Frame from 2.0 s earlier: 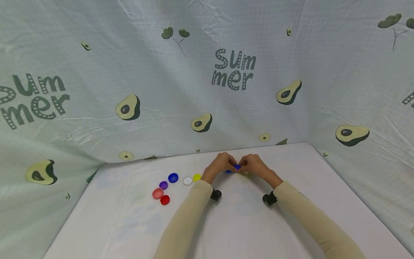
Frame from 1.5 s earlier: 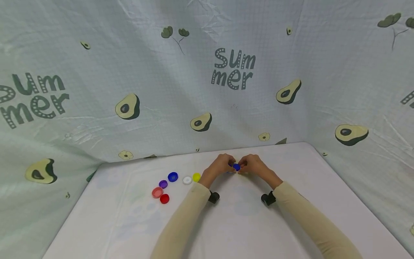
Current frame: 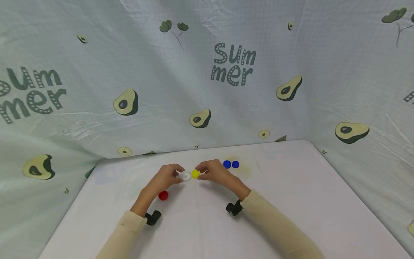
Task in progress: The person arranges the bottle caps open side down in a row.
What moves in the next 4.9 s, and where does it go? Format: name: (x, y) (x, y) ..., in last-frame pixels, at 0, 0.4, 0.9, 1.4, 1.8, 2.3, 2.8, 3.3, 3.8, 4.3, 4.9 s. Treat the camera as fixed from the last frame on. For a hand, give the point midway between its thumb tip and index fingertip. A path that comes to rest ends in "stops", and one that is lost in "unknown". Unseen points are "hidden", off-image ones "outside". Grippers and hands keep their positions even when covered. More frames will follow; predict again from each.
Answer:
white bottle cap: (186, 177) (186, 176) (187, 175) (185, 174) (186, 168) (196, 166) (203, 168) (209, 167) (216, 167) (222, 166) (232, 164)
left hand: (181, 177) (181, 176) (182, 177) (180, 176) (181, 169) (191, 168) (198, 168) (204, 168) (211, 168) (217, 167) (228, 164)
right hand: (194, 174) (186, 173) (187, 175) (185, 174) (186, 170) (195, 168) (203, 169) (209, 169) (215, 169) (222, 167) (231, 164)

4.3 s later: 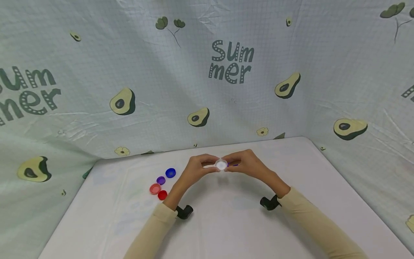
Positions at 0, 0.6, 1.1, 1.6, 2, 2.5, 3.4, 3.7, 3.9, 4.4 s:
white bottle cap: (221, 165) (231, 162) (236, 156) (239, 154) (240, 154) (244, 151) (245, 157) stops
left hand: (216, 166) (227, 163) (231, 156) (234, 154) (236, 154) (240, 152) (242, 158) (241, 158) stops
right hand: (221, 166) (230, 163) (237, 158) (240, 153) (242, 156) (244, 154) (245, 159) stops

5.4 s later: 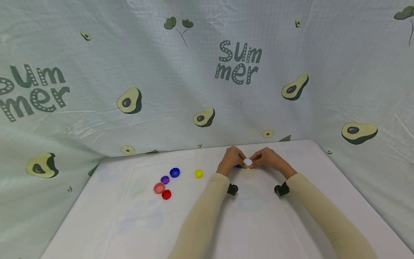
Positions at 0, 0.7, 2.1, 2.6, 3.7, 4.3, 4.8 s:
yellow bottle cap: (199, 173) (199, 173) (199, 173) (199, 173) (197, 172) (201, 169) (206, 164)
left hand: (244, 163) (243, 164) (192, 170) (191, 173) (193, 171) (197, 168) (201, 164)
right hand: (247, 163) (247, 163) (222, 170) (200, 174) (197, 172) (199, 170) (205, 165)

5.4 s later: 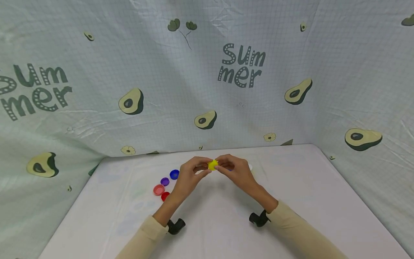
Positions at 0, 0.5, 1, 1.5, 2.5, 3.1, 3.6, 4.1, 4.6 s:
yellow bottle cap: (213, 165) (216, 163) (221, 164) (223, 166) (224, 172) (223, 173) stops
left hand: (208, 166) (212, 164) (216, 165) (219, 166) (220, 172) (219, 174) stops
right hand: (213, 165) (216, 165) (220, 167) (223, 168) (223, 172) (223, 175) stops

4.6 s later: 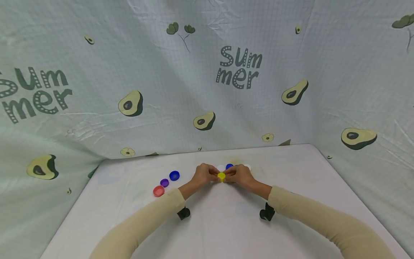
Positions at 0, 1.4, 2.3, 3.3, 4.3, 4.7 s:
pink bottle cap: (158, 191) (158, 191) (159, 191) (160, 185) (177, 179) (192, 179)
left hand: (217, 177) (150, 191) (152, 192) (155, 186) (172, 178) (187, 179)
right hand: (221, 177) (182, 190) (162, 190) (161, 184) (178, 178) (192, 178)

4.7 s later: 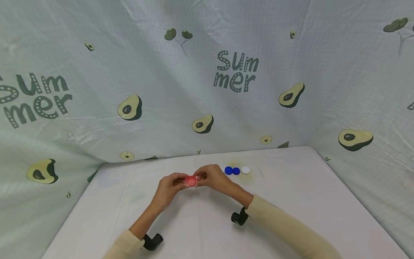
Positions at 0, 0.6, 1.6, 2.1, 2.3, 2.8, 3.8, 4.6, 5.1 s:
pink bottle cap: (191, 181) (206, 177) (224, 172) (228, 171) (229, 169) (231, 170) (230, 176) stops
left hand: (186, 181) (201, 178) (218, 170) (224, 172) (225, 171) (227, 171) (226, 176) (226, 180) (203, 178)
right hand: (191, 181) (207, 178) (224, 173) (227, 173) (228, 172) (230, 172) (230, 177) (229, 180) (221, 177)

